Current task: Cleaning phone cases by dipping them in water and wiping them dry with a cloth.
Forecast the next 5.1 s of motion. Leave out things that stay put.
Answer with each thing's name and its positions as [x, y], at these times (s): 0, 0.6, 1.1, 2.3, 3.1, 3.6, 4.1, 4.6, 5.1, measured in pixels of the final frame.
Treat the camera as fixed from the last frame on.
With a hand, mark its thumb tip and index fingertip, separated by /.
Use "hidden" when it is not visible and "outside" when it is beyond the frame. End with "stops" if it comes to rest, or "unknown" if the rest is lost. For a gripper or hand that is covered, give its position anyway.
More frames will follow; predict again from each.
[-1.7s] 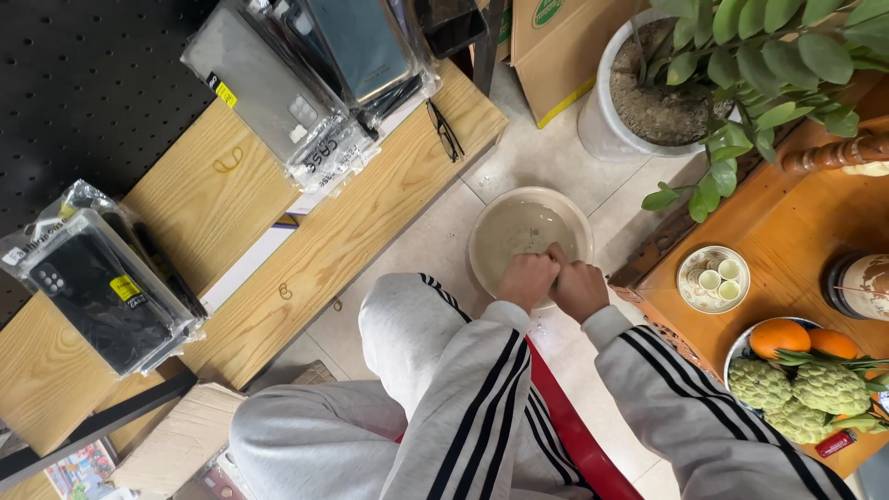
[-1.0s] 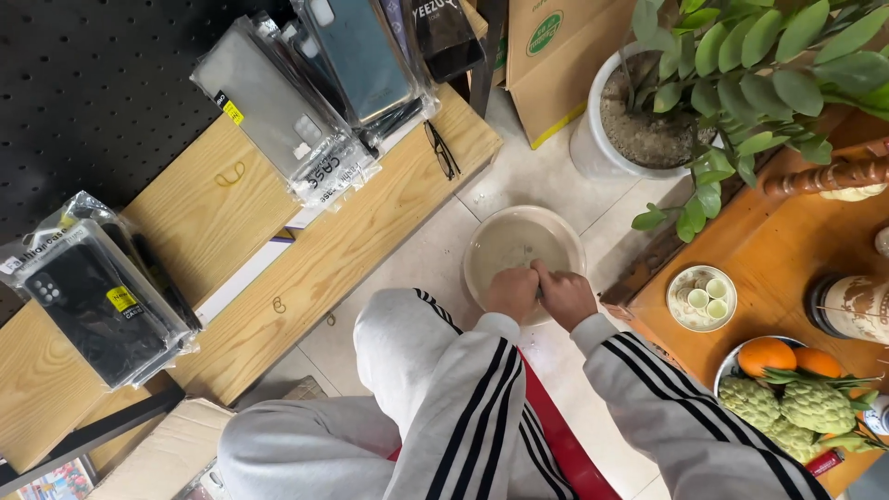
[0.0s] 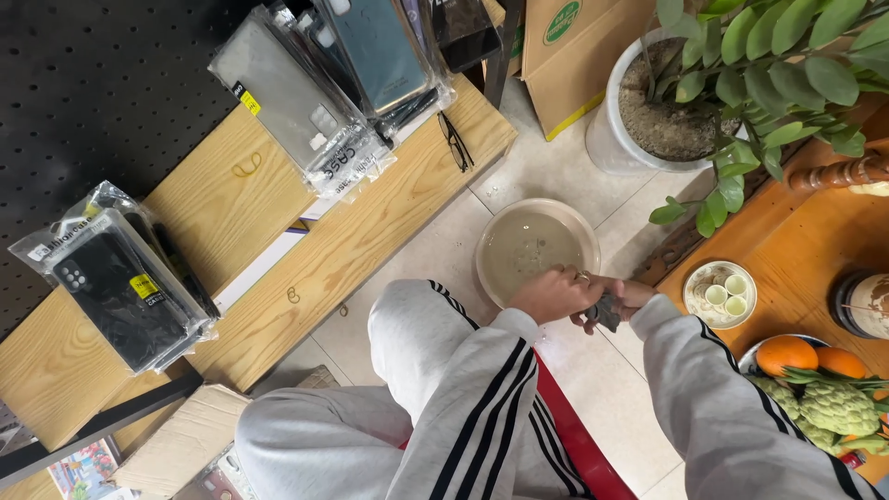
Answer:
grey cloth: [603, 310] [591, 308] [575, 295] hidden [598, 275] [600, 309] [586, 295] [573, 281] [560, 268]
left hand: [587, 281]/[588, 283] [583, 286]/[584, 292] [563, 279]/[567, 291] [551, 283]/[547, 287] [560, 261]/[564, 256] [575, 264]/[580, 275] [560, 268]/[565, 281] [543, 274]/[543, 279] [560, 279]/[554, 285]
right hand: [605, 274]/[570, 296] [580, 331]/[583, 327] [552, 312]/[556, 297] [561, 265]/[554, 262] [581, 269]/[561, 251] [588, 315]/[560, 303] [562, 303]/[579, 305] [556, 280]/[555, 261] [563, 252]/[560, 255]

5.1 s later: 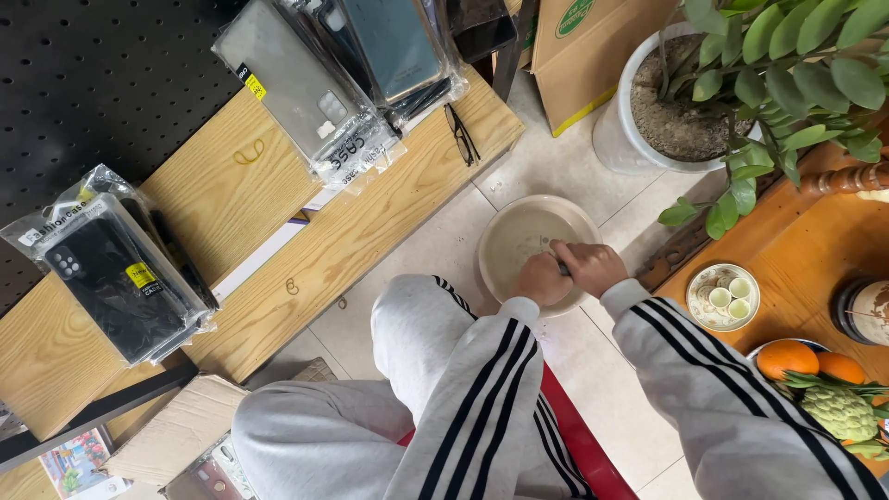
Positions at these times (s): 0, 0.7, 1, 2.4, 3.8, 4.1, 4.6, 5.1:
grey cloth: [563, 265] [579, 268] [606, 286] hidden [561, 268] [566, 274] [618, 296] hidden
left hand: [562, 276]/[556, 283] [548, 265]/[548, 270] [576, 286]/[579, 263] [548, 272]/[548, 277] [565, 284]/[560, 281] [562, 284]/[553, 278] [580, 270]/[587, 272] [564, 267]/[568, 276]
right hand: [566, 250]/[563, 253] [570, 285]/[555, 257] [597, 274]/[579, 277] [568, 265]/[558, 254] [554, 245]/[555, 250] [572, 281]/[545, 242] [593, 305]/[590, 310] [564, 310]/[586, 309]

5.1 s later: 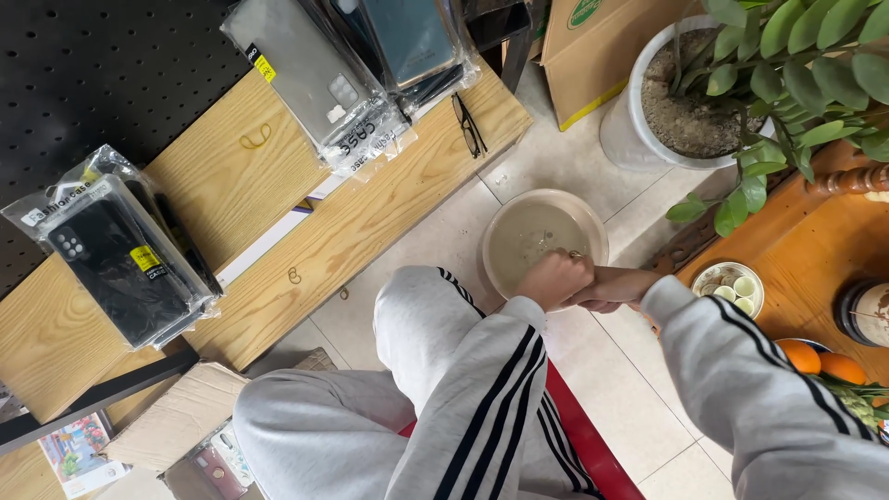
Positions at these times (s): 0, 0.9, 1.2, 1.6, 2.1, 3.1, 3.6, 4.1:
left hand: [569, 262]/[573, 271] [551, 275]/[548, 278] [553, 274]/[549, 279] [553, 276]/[549, 279] [555, 277]/[551, 279] [562, 282]/[557, 279] [566, 287]/[564, 279] [484, 339]/[461, 284]
right hand: [569, 304]/[591, 303] [568, 266]/[558, 251] [565, 261]/[560, 256] [565, 259]/[560, 257] [565, 260]/[560, 258] [567, 264]/[561, 259] [575, 276]/[567, 253] [595, 248]/[609, 219]

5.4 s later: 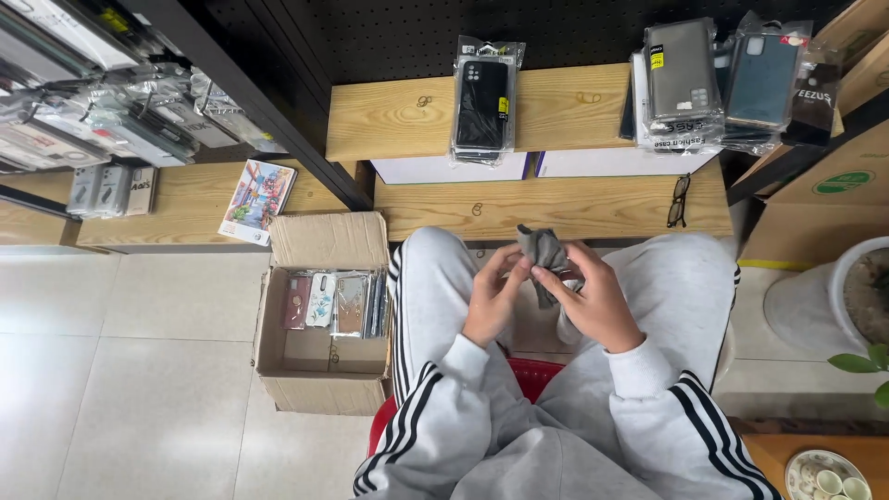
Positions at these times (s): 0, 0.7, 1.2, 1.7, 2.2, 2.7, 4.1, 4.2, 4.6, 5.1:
grey cloth: [543, 258] [534, 154] [507, 155] [546, 172] [566, 173] [548, 170] [508, 171] [510, 165] [538, 153] [548, 136]
left hand: [524, 262]/[528, 248] [513, 141]/[509, 145] [519, 154]/[500, 150] [541, 180]/[517, 176] [548, 186]/[547, 189] [529, 183]/[526, 187] [484, 188]/[480, 179] [477, 185]/[476, 177] [493, 161]/[494, 165] [474, 141]/[473, 144]
right hand: [532, 269]/[539, 256] [535, 153]/[539, 134] [530, 143]/[530, 136] [578, 141]/[578, 140] [602, 127]/[595, 128] [587, 126]/[584, 117] [540, 184]/[535, 160] [555, 167]/[555, 143] [612, 123]/[629, 113] [631, 111]/[645, 107]

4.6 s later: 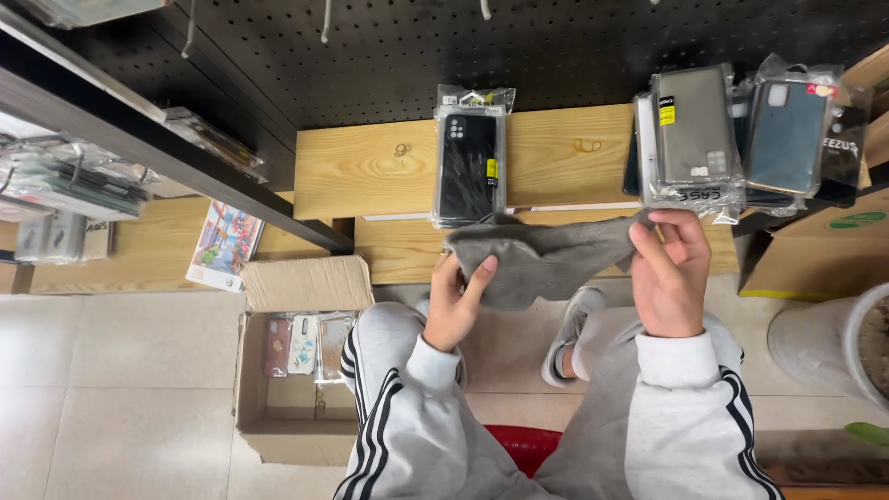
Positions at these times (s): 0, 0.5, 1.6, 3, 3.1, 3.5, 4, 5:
grey cloth: [545, 258] [556, 243] [537, 259] [532, 261] [525, 262] [547, 253] [559, 275] [524, 268]
left hand: [491, 264]/[491, 267] [467, 248]/[466, 250] [445, 239]/[423, 229] [495, 257]/[484, 252] [517, 262]/[503, 253] [509, 267]/[528, 229] [520, 274]/[497, 219] [494, 255]/[503, 261]
right hand: [633, 228]/[655, 219] [657, 215]/[675, 212] [639, 218]/[640, 232] [570, 246]/[578, 237] [543, 258]/[552, 247] [532, 266]/[559, 229] [589, 251]/[591, 224] [545, 261]/[536, 247]

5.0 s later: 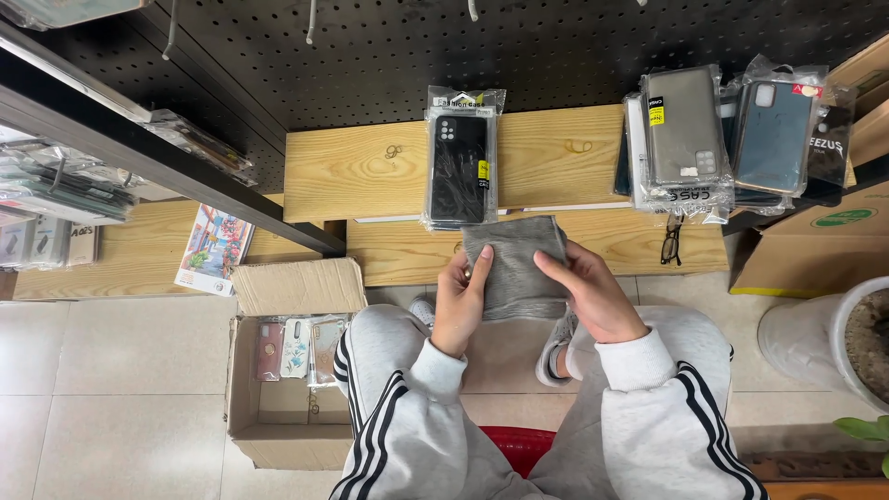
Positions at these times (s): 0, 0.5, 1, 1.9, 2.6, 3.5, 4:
grey cloth: [517, 267] [522, 282] [517, 273] [532, 290] [584, 253] [592, 255] [598, 255]
black phone case in clear wrapper: [460, 164] [460, 164] [460, 164] [460, 164] [460, 164] [538, 169] [505, 150]
stack of wrapped phone cases: [461, 167] [461, 167] [461, 167] [461, 167] [461, 167] [546, 168] [536, 158]
left hand: [487, 253]/[496, 259] [506, 278]/[503, 284] [499, 269]/[504, 275] [536, 295]/[510, 318] [458, 236]/[458, 231] [530, 188]/[506, 174] [500, 185]/[505, 189]
right hand: [538, 259]/[529, 245] [558, 261]/[551, 250] [545, 259]/[538, 240] [539, 259]/[540, 239] [596, 220]/[556, 215] [601, 221]/[561, 224] [611, 220]/[570, 219]

